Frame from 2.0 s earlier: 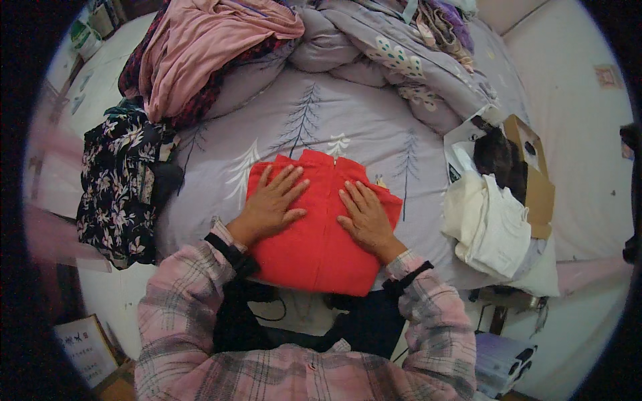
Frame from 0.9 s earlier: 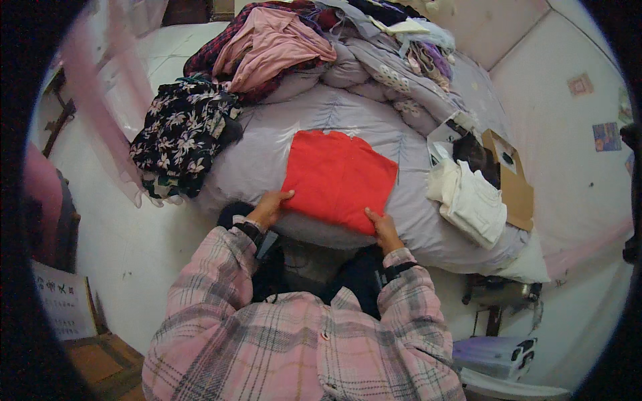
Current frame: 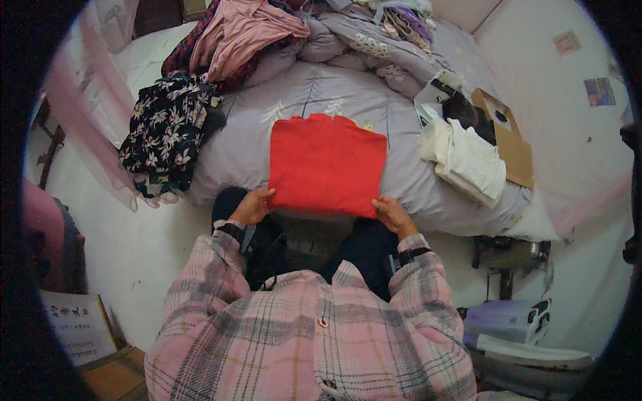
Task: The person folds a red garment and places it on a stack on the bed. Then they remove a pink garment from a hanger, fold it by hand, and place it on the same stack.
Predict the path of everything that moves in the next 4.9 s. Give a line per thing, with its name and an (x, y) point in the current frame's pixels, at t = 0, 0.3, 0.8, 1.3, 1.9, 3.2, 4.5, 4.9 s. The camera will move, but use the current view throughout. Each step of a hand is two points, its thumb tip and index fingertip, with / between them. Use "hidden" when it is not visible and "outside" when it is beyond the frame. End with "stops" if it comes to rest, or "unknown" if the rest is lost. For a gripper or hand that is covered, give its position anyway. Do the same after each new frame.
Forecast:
red garment: (327, 166) (327, 165) (325, 164) (326, 164) (326, 165) (334, 155) (348, 162) (323, 119)
left hand: (273, 188)/(281, 185) (270, 186)/(278, 183) (270, 187)/(276, 182) (266, 186)/(273, 182) (271, 191)/(277, 182) (301, 155)/(311, 149) (271, 147)/(285, 149) (287, 164)/(306, 167)
right hand: (373, 201)/(370, 201) (382, 192)/(371, 191) (365, 207)/(363, 201) (377, 194)/(364, 195) (373, 199)/(366, 197) (340, 199)/(352, 158) (377, 134)/(373, 125) (371, 73)/(365, 65)

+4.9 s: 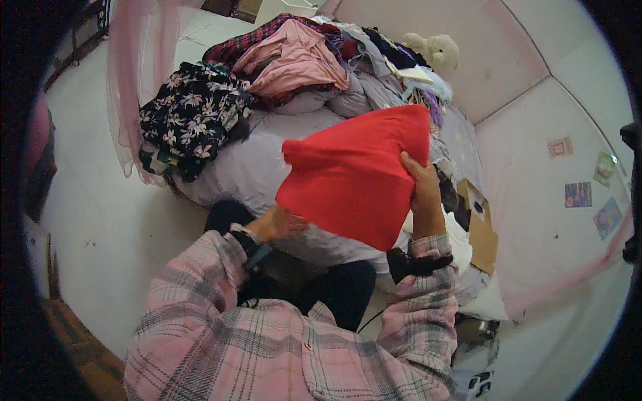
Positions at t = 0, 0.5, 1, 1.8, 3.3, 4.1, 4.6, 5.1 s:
red garment: (355, 175) (334, 187) (333, 193) (330, 193) (328, 198) stops
left hand: (299, 199)/(310, 208) (296, 189)/(316, 191) (303, 193)/(304, 191) (319, 196)/(322, 173) (292, 210)/(293, 208) (278, 214)/(280, 213) (276, 215)/(278, 216) (279, 213)/(284, 213)
right hand: (406, 153)/(401, 144) (346, 220)/(346, 216) (368, 218)/(365, 221) (332, 190)/(342, 178) (356, 231)/(353, 231) (353, 241)/(351, 242) (356, 246)/(353, 246) (331, 246)/(324, 249)

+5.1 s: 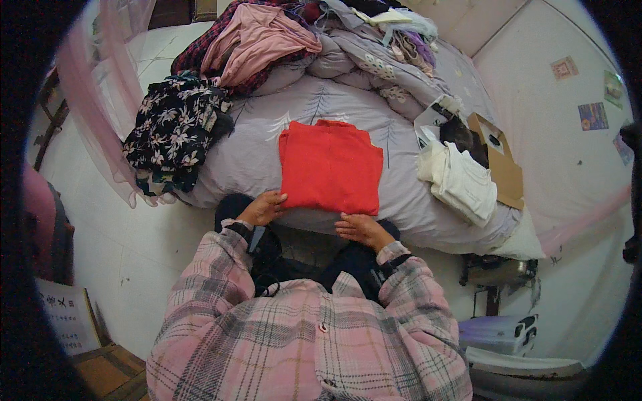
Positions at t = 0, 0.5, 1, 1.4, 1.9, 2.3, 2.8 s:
red garment: (330, 167) (330, 168) (345, 170) (382, 170) (431, 153) (423, 145) (495, 132)
left hand: (284, 194)/(290, 193) (287, 197)/(293, 195) (275, 192)/(279, 194) (280, 185)/(281, 186) (303, 163)/(297, 149) stops
right hand: (345, 213)/(340, 218) (336, 193)/(337, 188) (370, 170)/(369, 165) (409, 152)/(404, 149) (457, 137)/(452, 135) (454, 131)/(447, 129) (523, 121)/(518, 120)

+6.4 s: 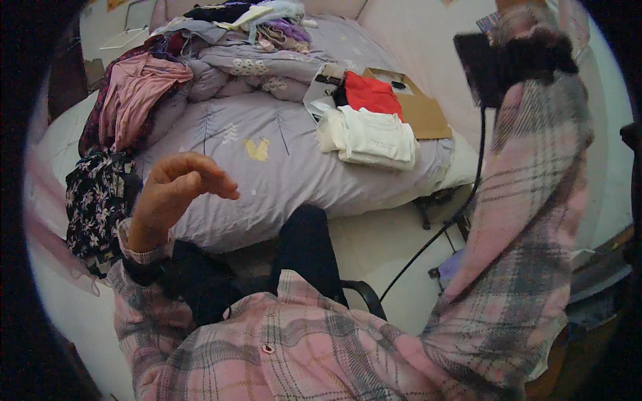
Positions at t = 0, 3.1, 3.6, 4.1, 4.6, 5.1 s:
left hand: (195, 179)/(219, 178) outside unknown

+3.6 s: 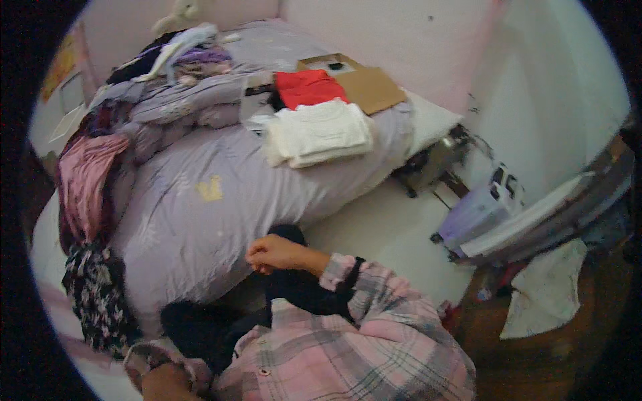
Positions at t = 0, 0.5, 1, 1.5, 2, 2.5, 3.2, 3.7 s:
right hand: (249, 260)/(249, 262) (254, 260)/(254, 262) (252, 261)/(252, 263) (251, 259)/(252, 262) (252, 258)/(253, 261) (254, 258)/(254, 260) (255, 230)/(254, 232) (246, 219)/(249, 217)

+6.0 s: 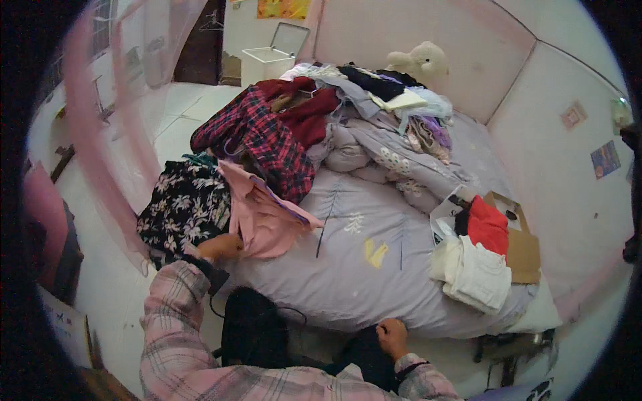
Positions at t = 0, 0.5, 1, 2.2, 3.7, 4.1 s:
pink garment: (263, 216) (269, 216) (269, 215) (258, 277) (228, 277) (242, 293)
purple wire hanger: (286, 207) (275, 212) (271, 218) (345, 357) (396, 366) (441, 292)
left hand: (241, 257)/(237, 252) (267, 213)/(261, 199) (274, 216)/(272, 216) (320, 392)/(336, 372) (204, 282)/(218, 279) (219, 290)/(232, 291)
right hand: (379, 327)/(381, 326) (380, 328)/(382, 326) (380, 326)/(382, 325) (310, 382)/(302, 362) (371, 356)/(364, 363) (437, 317)/(420, 317)

